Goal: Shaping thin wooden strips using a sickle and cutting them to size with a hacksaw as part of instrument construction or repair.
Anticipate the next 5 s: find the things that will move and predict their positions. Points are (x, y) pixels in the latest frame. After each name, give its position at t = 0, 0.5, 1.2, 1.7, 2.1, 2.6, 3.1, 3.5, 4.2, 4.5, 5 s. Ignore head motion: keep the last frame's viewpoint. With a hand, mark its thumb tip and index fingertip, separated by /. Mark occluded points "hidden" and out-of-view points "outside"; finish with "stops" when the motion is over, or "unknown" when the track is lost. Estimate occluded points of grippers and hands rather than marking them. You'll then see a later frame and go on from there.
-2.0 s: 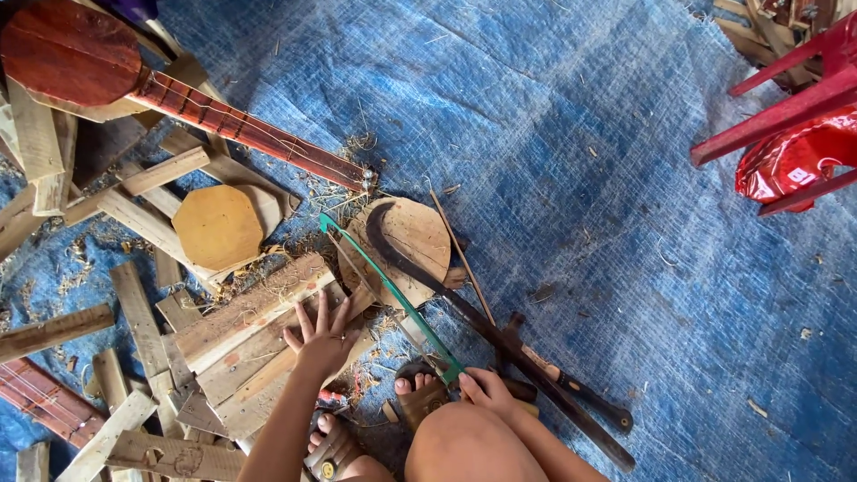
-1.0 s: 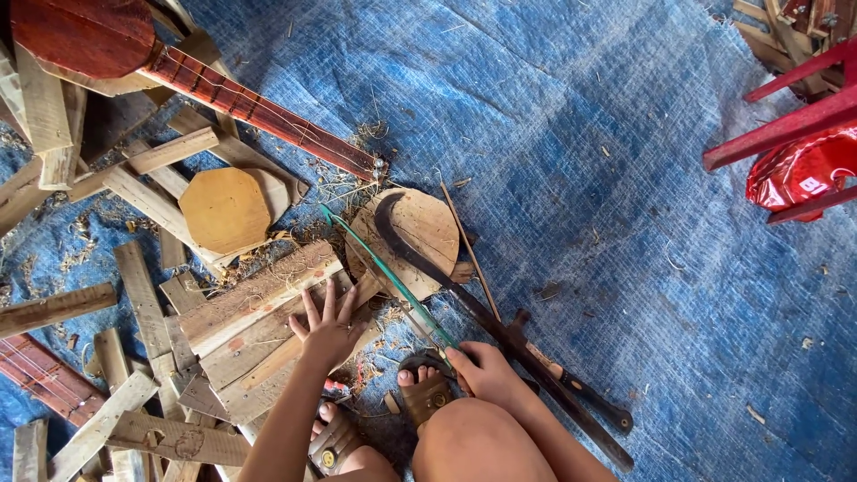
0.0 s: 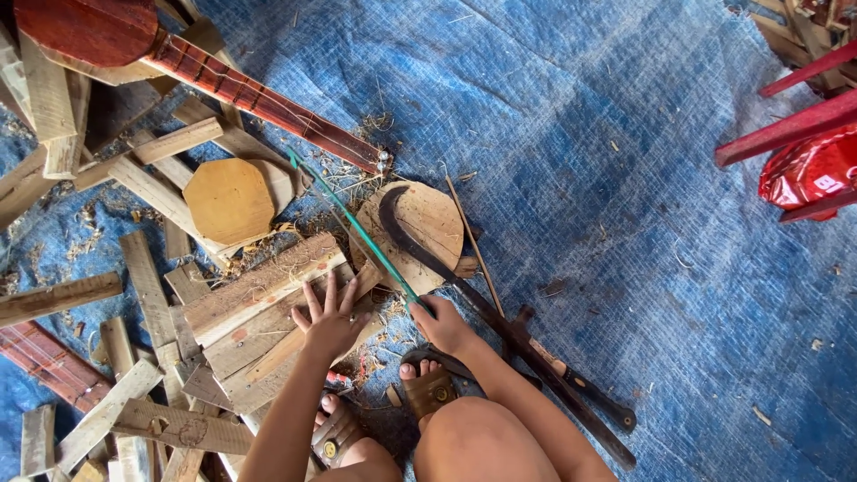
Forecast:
green hacksaw: (362, 238) (388, 284) (346, 248) (398, 290) (401, 278) (398, 270) (397, 268) (399, 283) (398, 287) (390, 285) (386, 280)
right hand: (413, 303)/(416, 326) (456, 363)/(461, 392) (395, 326)/(400, 333) (463, 370)/(461, 378) (464, 342)/(473, 361) (458, 320)/(471, 351) (454, 318)/(470, 351) (458, 339)/(462, 355) (460, 361)/(466, 387) (458, 365)/(456, 374) (456, 333)/(468, 369)

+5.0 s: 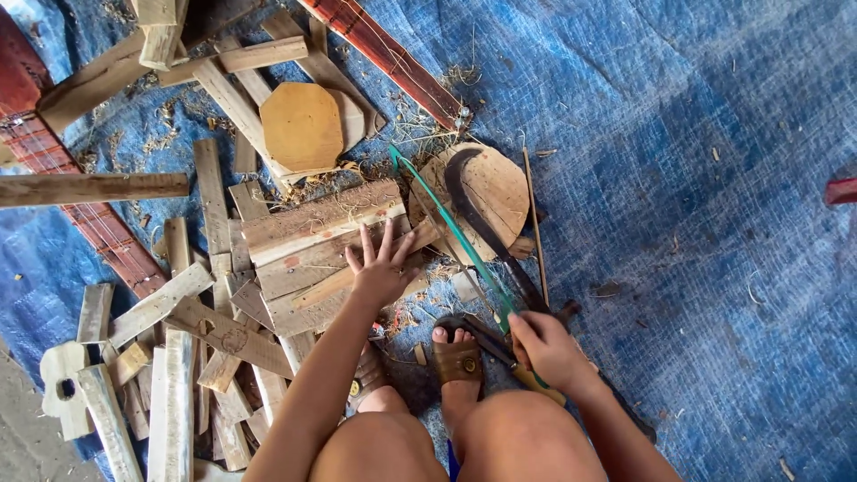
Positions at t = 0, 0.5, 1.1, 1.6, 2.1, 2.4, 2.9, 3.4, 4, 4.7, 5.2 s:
green hacksaw: (455, 241) (424, 199) (459, 247) (417, 185) (448, 245) (451, 245) (439, 246) (445, 235) (413, 204) (448, 243) (441, 234)
right hand: (515, 313)/(520, 352) (468, 281)/(469, 315) (519, 342)/(513, 365) (454, 277)/(454, 294) (507, 338)/(507, 363) (511, 310)/(514, 341) (494, 323)/(497, 359) (510, 288)/(513, 322) (467, 287)/(473, 319) (509, 338)/(504, 362) (497, 282)/(498, 319)

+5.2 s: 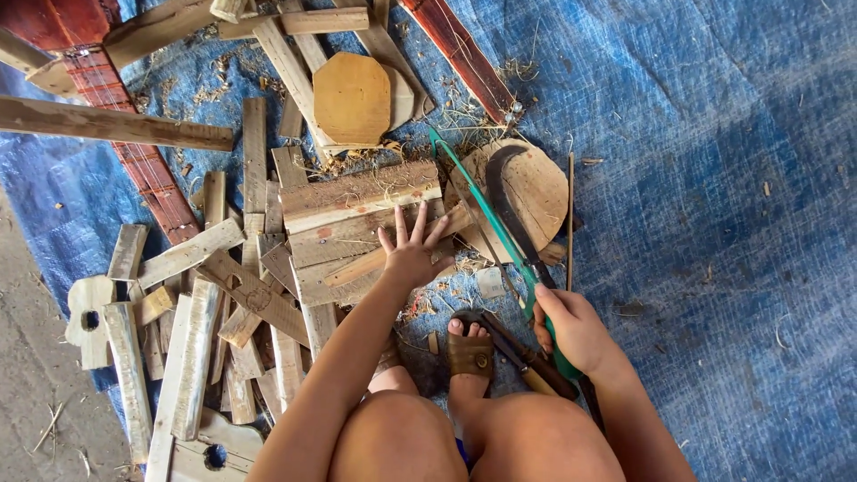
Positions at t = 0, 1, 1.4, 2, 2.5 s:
green hacksaw: (491, 230) (481, 232) (492, 240) (503, 231) (466, 187)
left hand: (455, 258)/(446, 218) (461, 269)/(445, 214) (456, 275)/(450, 218) (455, 266)/(449, 215) (457, 267)/(447, 216)
right hand: (543, 287)/(539, 324) (531, 325)/(524, 353) (534, 343)/(527, 362) (563, 301)/(565, 332) (507, 277)/(506, 296)

